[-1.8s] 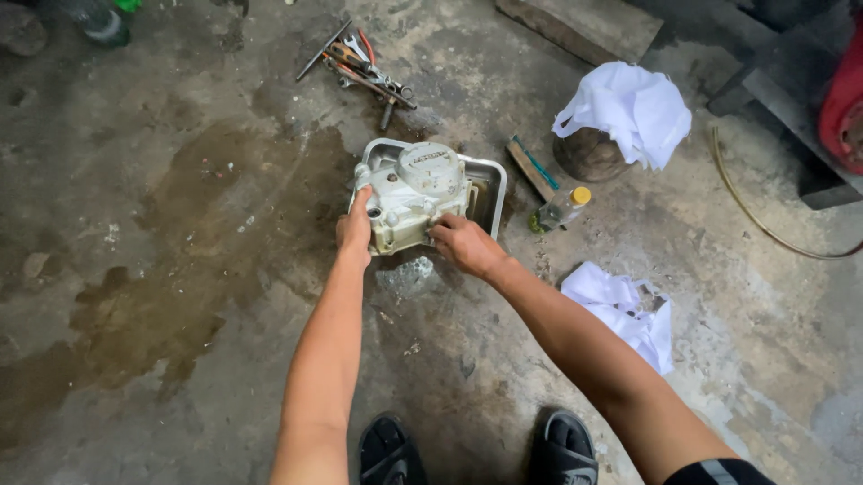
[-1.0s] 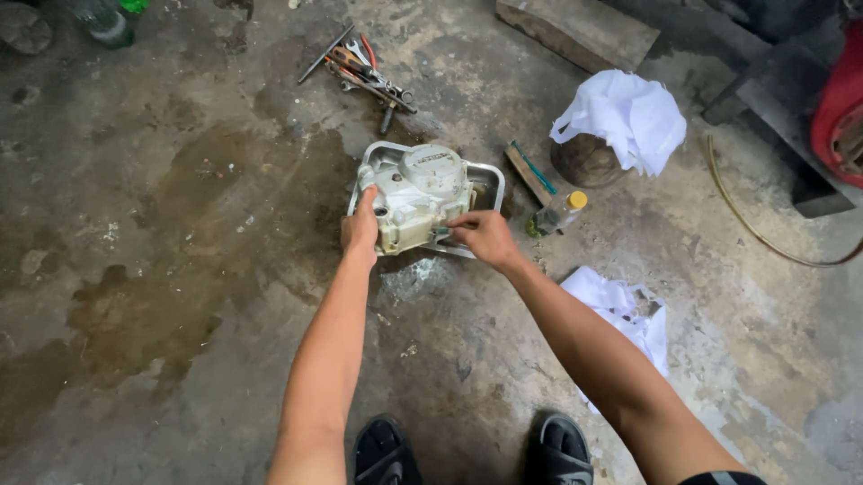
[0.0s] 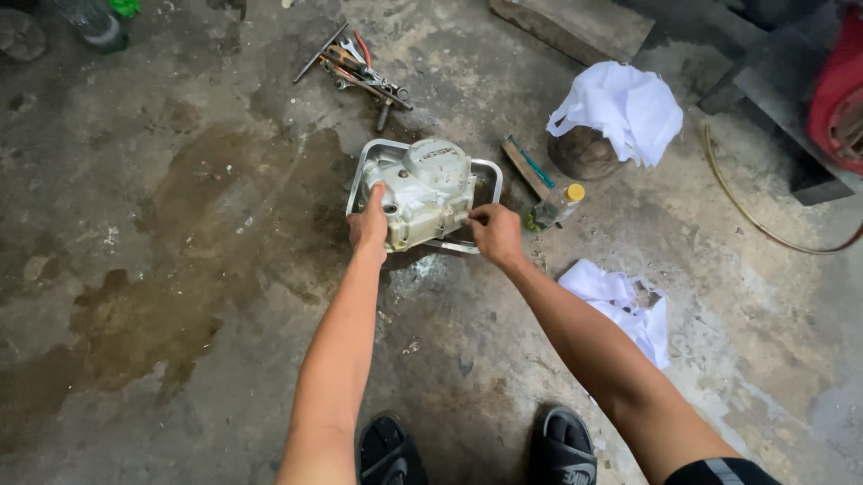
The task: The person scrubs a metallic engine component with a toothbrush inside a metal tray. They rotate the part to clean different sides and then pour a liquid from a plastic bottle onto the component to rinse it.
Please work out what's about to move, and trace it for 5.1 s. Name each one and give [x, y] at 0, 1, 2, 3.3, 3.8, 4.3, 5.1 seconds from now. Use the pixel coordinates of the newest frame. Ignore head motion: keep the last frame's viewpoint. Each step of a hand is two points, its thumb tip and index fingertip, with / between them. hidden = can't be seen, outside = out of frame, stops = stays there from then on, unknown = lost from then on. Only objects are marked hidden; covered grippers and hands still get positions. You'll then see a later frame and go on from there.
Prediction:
small green scrubber: [468, 220] [445, 205] [465, 190] [462, 214] [451, 190] [455, 206] [446, 218]
left hand: [388, 181]/[362, 218] [375, 179]/[384, 208] [378, 182]/[354, 200] [386, 199]/[352, 191] stops
right hand: [467, 221]/[468, 213] [444, 208]/[448, 203] [465, 196]/[465, 189] [468, 221]/[464, 216] [459, 198]/[459, 192] [459, 211]/[454, 203] [444, 227]/[443, 224]

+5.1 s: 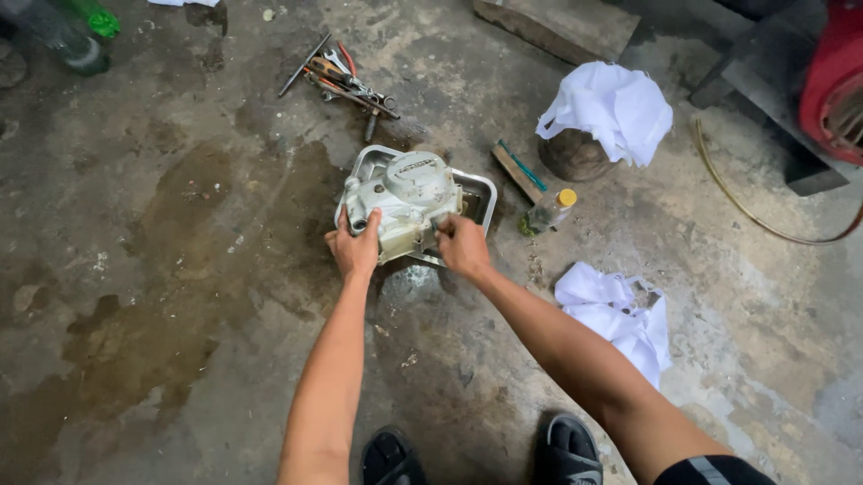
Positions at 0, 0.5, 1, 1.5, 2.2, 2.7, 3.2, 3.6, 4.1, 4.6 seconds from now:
silver metal engine cover: [402, 205] [406, 202] [405, 204] [404, 202] [413, 204] [423, 209] stops
small green scrubber: [438, 228] [439, 223] [434, 217] [441, 202] [449, 216] [454, 226] [453, 228] [453, 230] [454, 221] [441, 228]
left hand: [379, 211]/[344, 208] [382, 211]/[350, 208] [378, 216]/[350, 210] [381, 216]/[350, 208] [398, 223]/[356, 206] [416, 236]/[369, 212] stops
right hand: [436, 237]/[436, 233] [443, 231]/[440, 218] [439, 224]/[434, 223] [445, 208]/[437, 206] [456, 222]/[455, 213] [452, 232]/[452, 225] [448, 245]/[446, 242] [458, 237]/[454, 230] [456, 224]/[455, 217] [443, 235]/[439, 227]

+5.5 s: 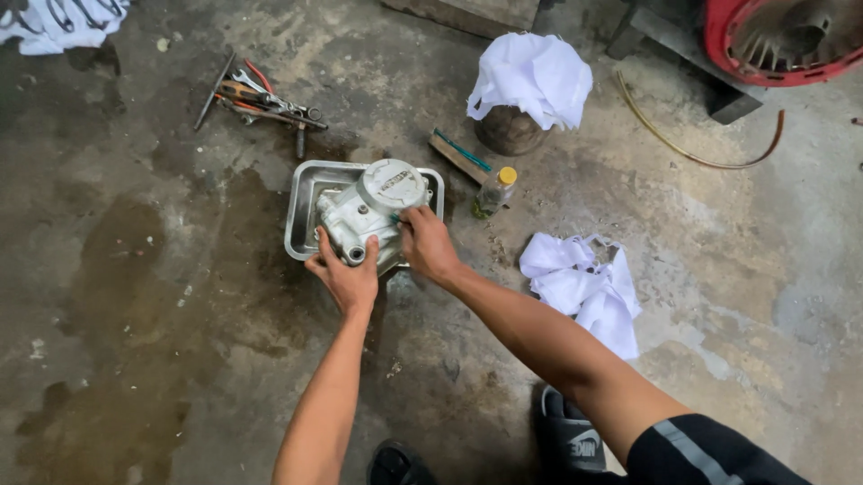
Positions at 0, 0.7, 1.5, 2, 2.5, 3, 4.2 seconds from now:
silver metal engine cover: [375, 214] [375, 221] [366, 208] [365, 212] [361, 201] [368, 195] [365, 202]
small green scrubber: [396, 217] [441, 207] [452, 213] [432, 203] [424, 195] [425, 197] [413, 179]
left hand: [378, 242]/[320, 228] [333, 217]/[316, 226] [316, 188]/[305, 210] [313, 193]/[308, 215] [353, 192]/[298, 205] [348, 183]/[301, 192] [353, 195]/[307, 201]
right hand: [399, 225]/[400, 220] [445, 212]/[448, 206] [446, 218]/[446, 204] [425, 207]/[427, 192] [426, 201]/[425, 183] [428, 200]/[421, 194] [417, 176]/[414, 177]

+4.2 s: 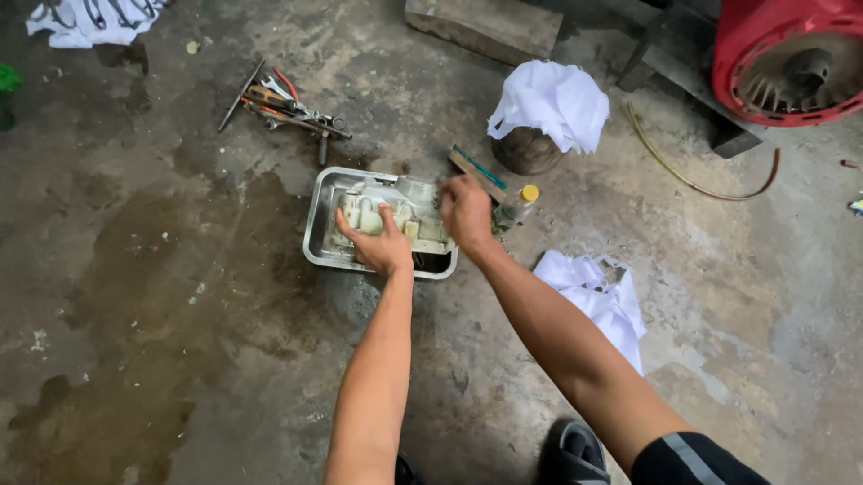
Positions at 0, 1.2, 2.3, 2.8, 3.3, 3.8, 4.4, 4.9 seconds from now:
small green scrubber: [440, 193] [457, 215] [461, 212] [417, 212] [424, 206] [411, 215] [453, 220] [456, 227]
left hand: [382, 205]/[337, 209] [378, 202]/[334, 208] [381, 193]/[339, 187] [380, 195]/[338, 191] [378, 194]/[337, 189] [379, 198]/[338, 192] [375, 205]/[334, 201] [375, 200]/[332, 201]
right hand: [443, 190]/[440, 191] [466, 225]/[460, 225] [468, 224]/[464, 223] [427, 220]/[418, 213] [430, 211]/[426, 209] [423, 223]/[414, 216] [461, 226]/[454, 222] [457, 236]/[458, 228]

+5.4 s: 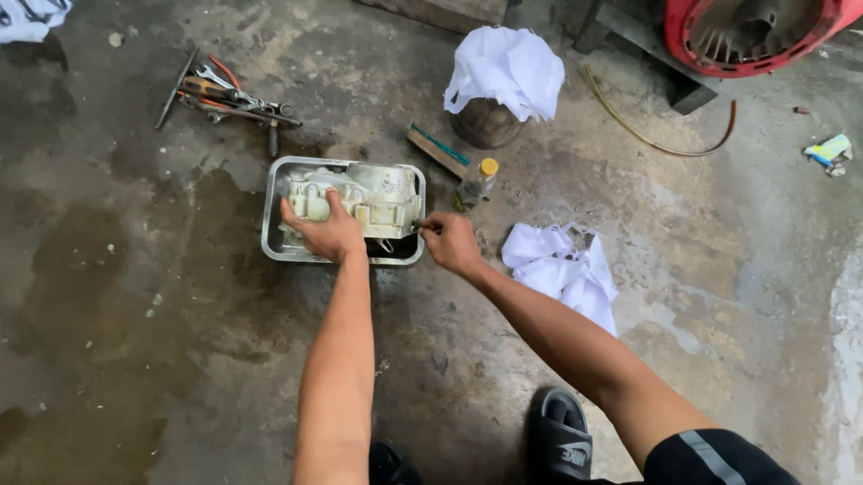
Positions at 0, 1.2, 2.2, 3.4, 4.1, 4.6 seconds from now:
silver metal engine cover: [352, 201] [354, 190] [354, 190] [352, 189] [355, 191] [359, 184]
small green scrubber: [418, 226] [421, 220] [417, 218] [401, 202] [434, 205] [431, 207]
left hand: [329, 188]/[284, 200] [332, 176]/[289, 188] [331, 173]/[287, 185] [336, 170]/[288, 183] [337, 175]/[289, 182] [410, 200]/[399, 186]
right hand: [420, 229]/[419, 223] [425, 227]/[420, 226] [425, 221]/[416, 214] [413, 205]/[402, 204] [436, 208]/[433, 195] [432, 206]/[434, 197]

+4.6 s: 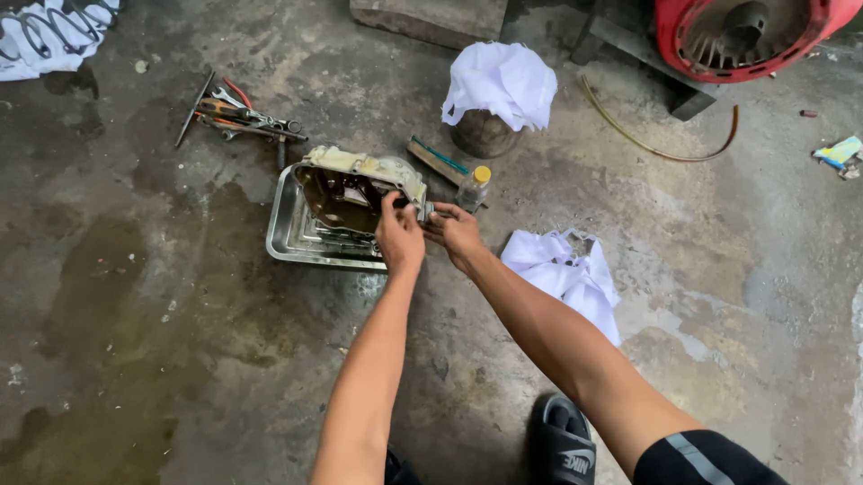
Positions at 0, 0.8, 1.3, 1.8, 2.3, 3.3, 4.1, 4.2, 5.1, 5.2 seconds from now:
silver metal engine cover: [359, 193] [346, 183] [347, 194] [346, 209] [358, 212] [335, 228] [330, 233] stops
small green scrubber: [430, 214] [447, 225] [436, 198] hidden hidden [357, 207] [325, 205] [325, 199] [320, 228] [320, 239]
left hand: [407, 207]/[397, 194] [368, 196]/[372, 202] [309, 206]/[321, 206] [310, 219]/[320, 231] [321, 220]/[331, 227] [300, 215]/[310, 227] [295, 225]/[304, 238] [295, 226]/[302, 240] [279, 232]/[291, 244] [276, 234]/[289, 245]
right hand: [431, 213]/[433, 205] [447, 224]/[448, 218] [426, 199]/[433, 184] [362, 215]/[360, 212] [392, 178]/[390, 173] [361, 217]/[355, 208] [328, 211]/[322, 208] [329, 206]/[322, 200] [325, 232]/[316, 228] [326, 245]/[316, 240]

